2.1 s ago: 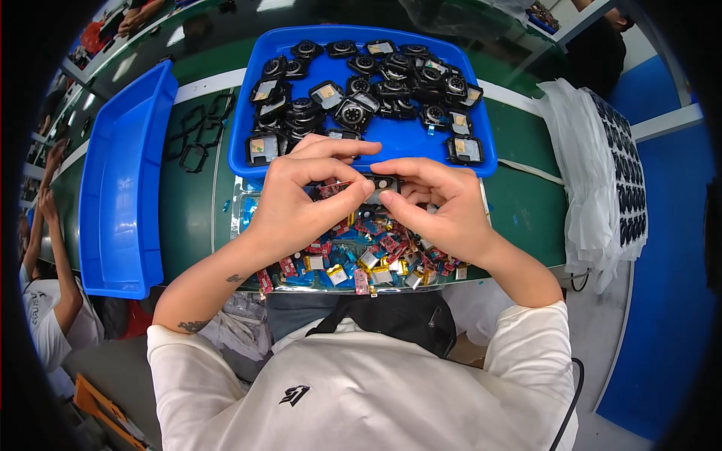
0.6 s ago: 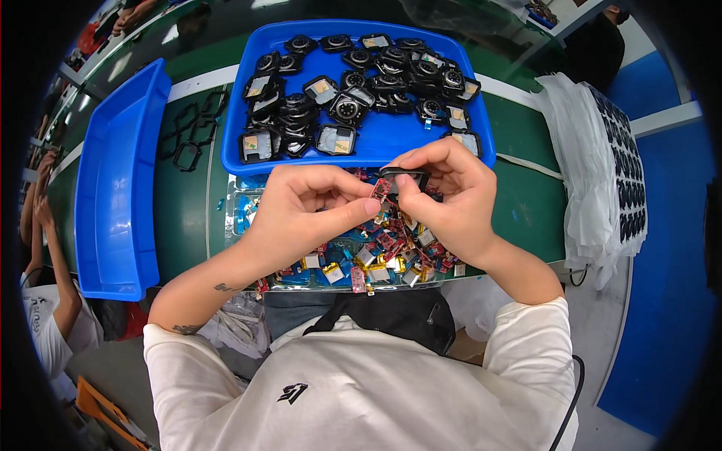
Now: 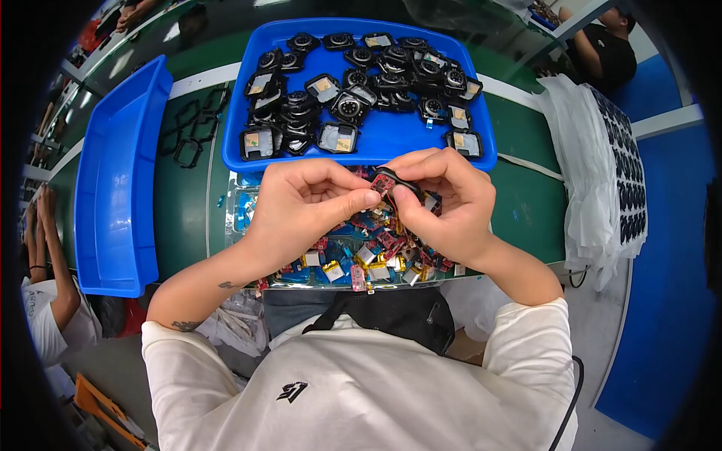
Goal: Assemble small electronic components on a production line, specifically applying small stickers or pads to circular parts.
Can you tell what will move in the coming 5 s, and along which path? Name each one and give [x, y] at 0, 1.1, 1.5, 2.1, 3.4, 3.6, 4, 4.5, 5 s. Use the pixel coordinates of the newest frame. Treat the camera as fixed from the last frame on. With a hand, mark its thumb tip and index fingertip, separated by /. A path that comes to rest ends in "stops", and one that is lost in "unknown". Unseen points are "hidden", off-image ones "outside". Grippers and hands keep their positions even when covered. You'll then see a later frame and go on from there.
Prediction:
black watch casing: [399, 185] [431, 28] [424, 26] [403, 17] hidden hidden hidden hidden hidden
red circuit board with battery: [384, 184] [420, 32] hidden hidden hidden hidden hidden hidden hidden
red circuit board with battery: hidden hidden hidden [404, 184] [372, 192] [375, 192] [369, 191] [364, 196] [377, 208]
left hand: [369, 199]/[363, 193] [373, 191]/[353, 200] [315, 150]/[342, 153] [347, 177]/[355, 166] [353, 192]/[346, 188] [361, 188]/[353, 188] [362, 192]/[354, 196] [359, 207]/[375, 189] [371, 216]/[372, 205]
right hand: [396, 191]/[405, 176] [429, 27]/[430, 24] [472, 37]/[459, 40] [415, 183]/[421, 175] [394, 200]/[390, 187] [392, 201]/[387, 188] [385, 205]/[390, 187] [407, 175]/[406, 163] [398, 217]/[404, 211]

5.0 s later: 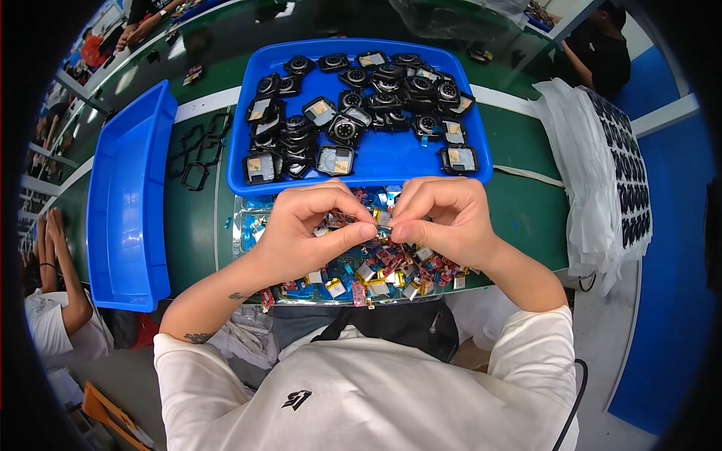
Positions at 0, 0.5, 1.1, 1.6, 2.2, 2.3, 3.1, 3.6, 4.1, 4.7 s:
black watch casing: [335, 160] [335, 160] [359, 150] [368, 186] [368, 197] [367, 198] [374, 186] [379, 190] [376, 193] [509, 56]
red circuit board with battery: [375, 227] [360, 217] [277, 179] [307, 207] [316, 206] [315, 207] [350, 192] [359, 204] [361, 195] [505, 60]
left hand: [370, 234]/[370, 224] [355, 219]/[355, 212] [328, 168]/[332, 166] [353, 197]/[352, 199] [356, 195]/[357, 201] [355, 194]/[357, 200] [355, 197]/[357, 186] [364, 205]/[363, 204] [364, 196]/[347, 194] [361, 194]/[355, 196]
right hand: [394, 235]/[400, 229] [393, 221]/[396, 212] [363, 160]/[363, 138] [378, 194]/[367, 166] [372, 204]/[362, 181] [372, 201]/[364, 181] [396, 175]/[388, 160] [388, 183]/[388, 167] [383, 196]/[387, 182] [511, 53]/[512, 51]

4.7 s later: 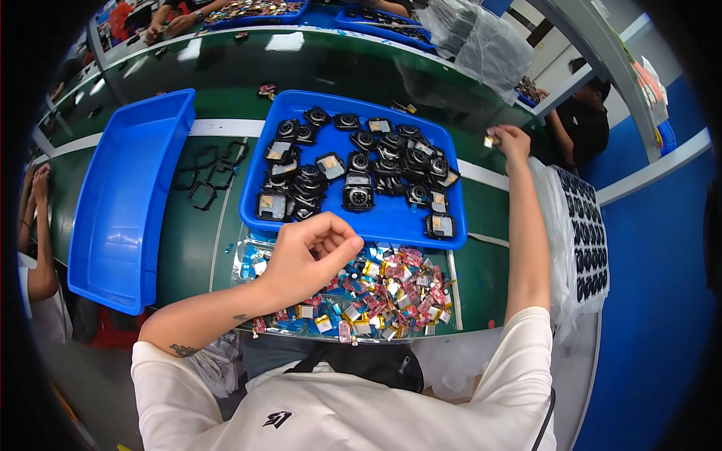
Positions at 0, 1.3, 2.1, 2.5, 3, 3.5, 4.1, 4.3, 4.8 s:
black watch casing: [495, 134] [479, 159] [479, 159] [479, 159] [479, 159] [479, 159] hidden hidden hidden
red circuit board with battery: [491, 138] [482, 160] [482, 160] [482, 160] [482, 160] [482, 160] hidden hidden hidden
black watch casing: [358, 198] [358, 198] [358, 198] [358, 198] [358, 198] [358, 198] [358, 198] [358, 198] [391, 220]
red circuit board with battery: hidden [370, 248] [377, 249] [362, 253] [343, 253] [347, 261] [323, 224] [326, 222] [332, 234]
left hand: [360, 244]/[353, 246] [358, 262]/[369, 236] [361, 260]/[362, 221] [356, 263]/[355, 252] [361, 261]/[360, 253] [365, 271]/[368, 268] [339, 230]/[342, 226] [345, 227]/[349, 225] [352, 238]/[352, 238]
right hand: [497, 130]/[498, 128] [387, 256]/[385, 246] [388, 253]/[390, 248] [391, 251]/[386, 241] [380, 258]/[383, 248] [382, 278]/[385, 275] [381, 253]/[386, 234] [369, 200]/[374, 172] [388, 228]/[401, 195]

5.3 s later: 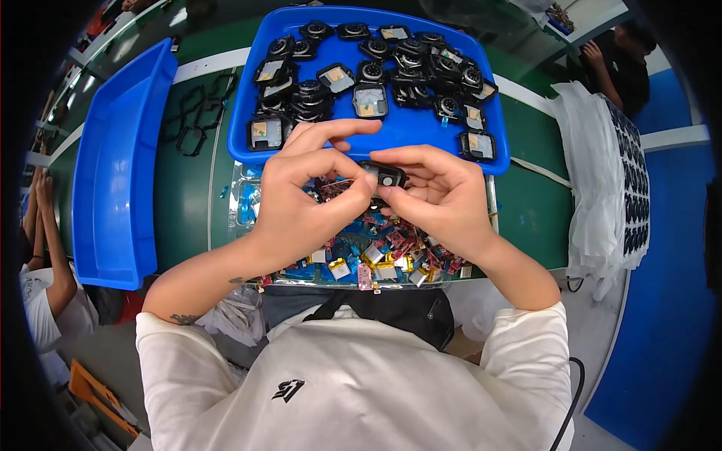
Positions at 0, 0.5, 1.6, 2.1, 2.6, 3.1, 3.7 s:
black watch casing: [385, 178] [386, 182] [408, 164] [400, 170] [530, 57] [531, 59] [534, 64]
red circuit board with battery: [334, 186] [336, 188] [390, 171] [391, 169] [524, 60] [527, 62] [537, 69]
left hand: [365, 182]/[361, 183] [367, 182]/[363, 180] [378, 190]/[374, 182] [378, 179]/[353, 180] [373, 174]/[365, 187] [339, 138]/[361, 119] [379, 187]/[381, 159]
right hand: [387, 191]/[376, 155] [387, 186]/[375, 159] [411, 162]/[411, 143] [397, 183]/[401, 160] [525, 50]/[522, 49] [501, 67]/[493, 56] [412, 175]/[412, 169]

